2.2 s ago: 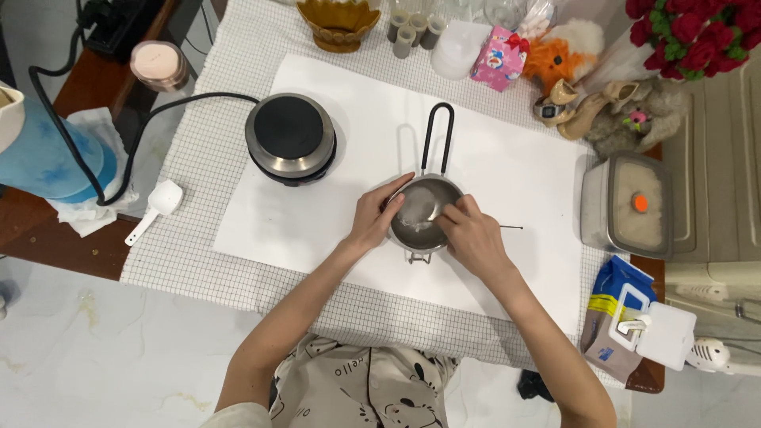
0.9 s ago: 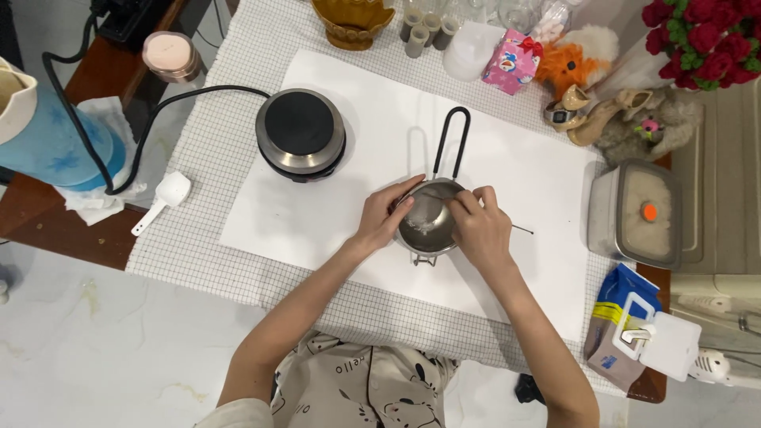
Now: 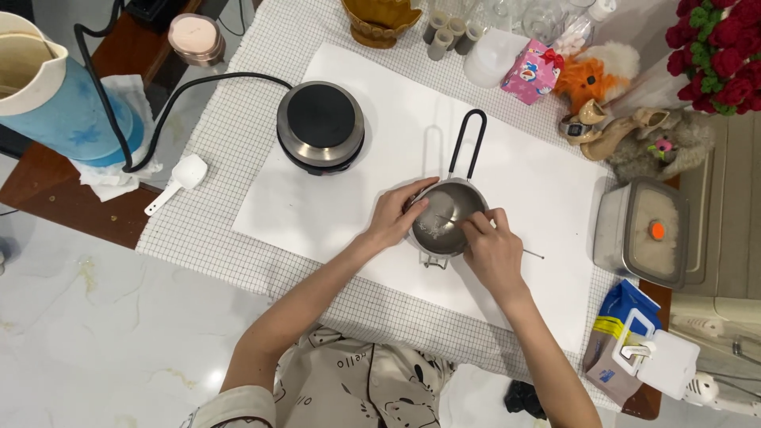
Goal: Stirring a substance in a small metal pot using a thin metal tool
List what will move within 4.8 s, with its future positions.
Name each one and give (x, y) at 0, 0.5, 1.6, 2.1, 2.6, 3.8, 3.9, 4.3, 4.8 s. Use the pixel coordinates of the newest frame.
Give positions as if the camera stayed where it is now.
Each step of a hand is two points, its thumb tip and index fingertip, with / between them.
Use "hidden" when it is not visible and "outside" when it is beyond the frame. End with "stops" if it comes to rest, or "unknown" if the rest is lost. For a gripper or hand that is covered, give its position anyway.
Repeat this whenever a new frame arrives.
left hand: (426, 199)/(438, 179) (423, 210)/(441, 182) (424, 214)/(445, 180) stops
right hand: (474, 239)/(465, 231) (470, 241)/(460, 235) (469, 231)/(462, 229) (465, 231)/(457, 227) (465, 224)/(458, 227) (474, 218)/(471, 224) (470, 227)/(467, 232) stops

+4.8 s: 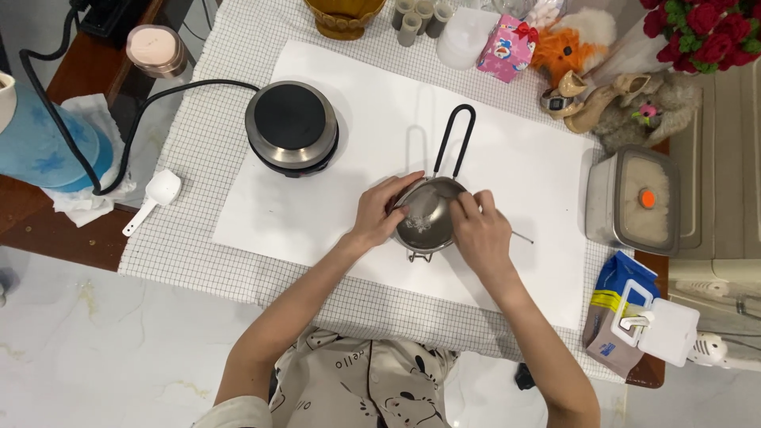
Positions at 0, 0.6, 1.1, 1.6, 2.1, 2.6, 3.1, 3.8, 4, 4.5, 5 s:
small steel pot with black handle: (429, 214) (432, 215) (425, 220) (427, 216) (422, 232) stops
thin metal stirring tool: (484, 220) (491, 225) (493, 228) (476, 222) (474, 221) (466, 239) (460, 244) (464, 229) (466, 235) stops
left hand: (408, 208)/(424, 170) (415, 209)/(415, 180) (404, 178)/(418, 176) (420, 280)/(395, 210) (380, 237)/(376, 202) (412, 268)/(383, 212) (409, 268)/(382, 216) (402, 263)/(384, 219) stops
right hand: (462, 212)/(457, 212) (469, 224)/(463, 221) (463, 222)/(458, 218) (450, 217)/(453, 220) (452, 223)/(450, 220) (448, 233)/(451, 239) (435, 246)/(440, 253) (444, 233)/(440, 231) (445, 236)/(443, 237) (439, 241)/(441, 245) (442, 237)/(441, 237)

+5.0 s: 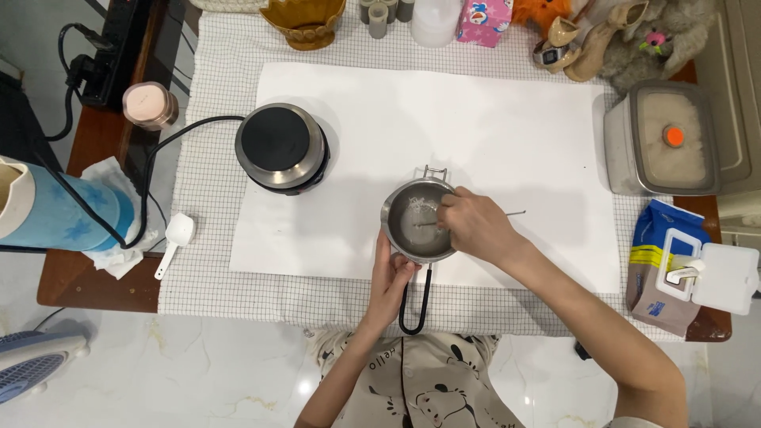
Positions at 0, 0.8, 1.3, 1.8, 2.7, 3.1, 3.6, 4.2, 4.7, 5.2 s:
thin metal stirring tool: (471, 219) (471, 220) (474, 219) (470, 225) (466, 217) (468, 207) (467, 203) stops
right hand: (447, 223)/(447, 223) (456, 229)/(448, 230) (453, 225)/(452, 227) (454, 231)/(448, 230) (446, 224)/(445, 225) (446, 213)/(446, 214) (448, 205)/(446, 207) (443, 205)/(445, 204) (449, 206)/(446, 202) (445, 215)/(448, 208)

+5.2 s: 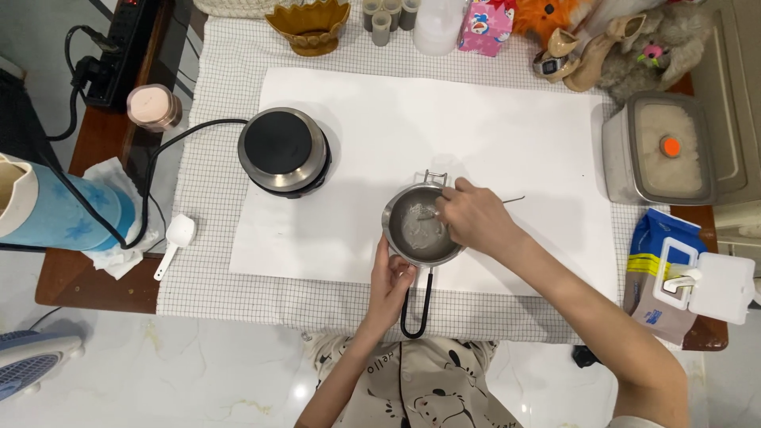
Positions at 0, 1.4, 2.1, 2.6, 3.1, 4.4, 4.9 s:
thin metal stirring tool: (471, 208) (474, 222) (469, 224) (465, 227) (469, 223) (468, 215) (465, 217)
right hand: (444, 220)/(447, 214) (447, 229)/(451, 225) (442, 234)/(447, 230) (436, 235)/(440, 233) (448, 237)/(451, 236) (439, 222)/(447, 221) (440, 226)/(444, 225)

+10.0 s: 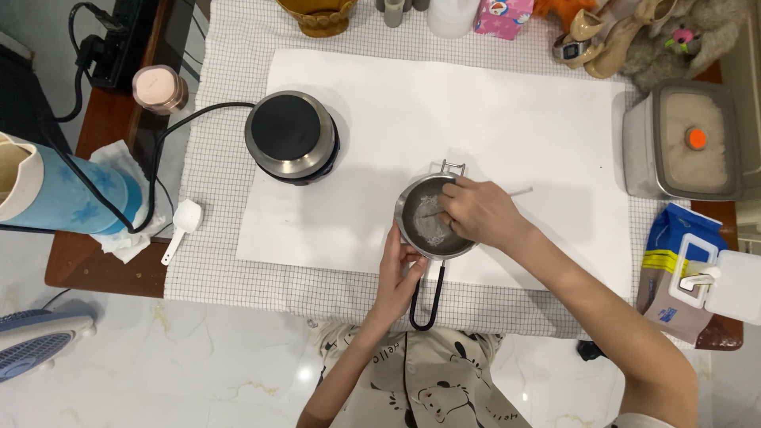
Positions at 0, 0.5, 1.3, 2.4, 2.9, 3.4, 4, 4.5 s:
thin metal stirring tool: (477, 203) (479, 196) (478, 210) (481, 211) (481, 213) (481, 211) (497, 208) (526, 211)
left hand: (425, 255)/(396, 211) (423, 256)/(394, 212) (424, 255)/(394, 210) (424, 255)/(394, 210) (424, 255)/(394, 211) (423, 255)/(394, 211) (423, 257)/(394, 215) (455, 224)/(452, 209)
right hand: (445, 215)/(453, 209) (445, 213)/(452, 207) (446, 229)/(455, 221) (451, 229)/(460, 223) (454, 231)/(461, 223) (454, 227)/(458, 220) (461, 221)/(469, 217) (485, 215)/(498, 217)

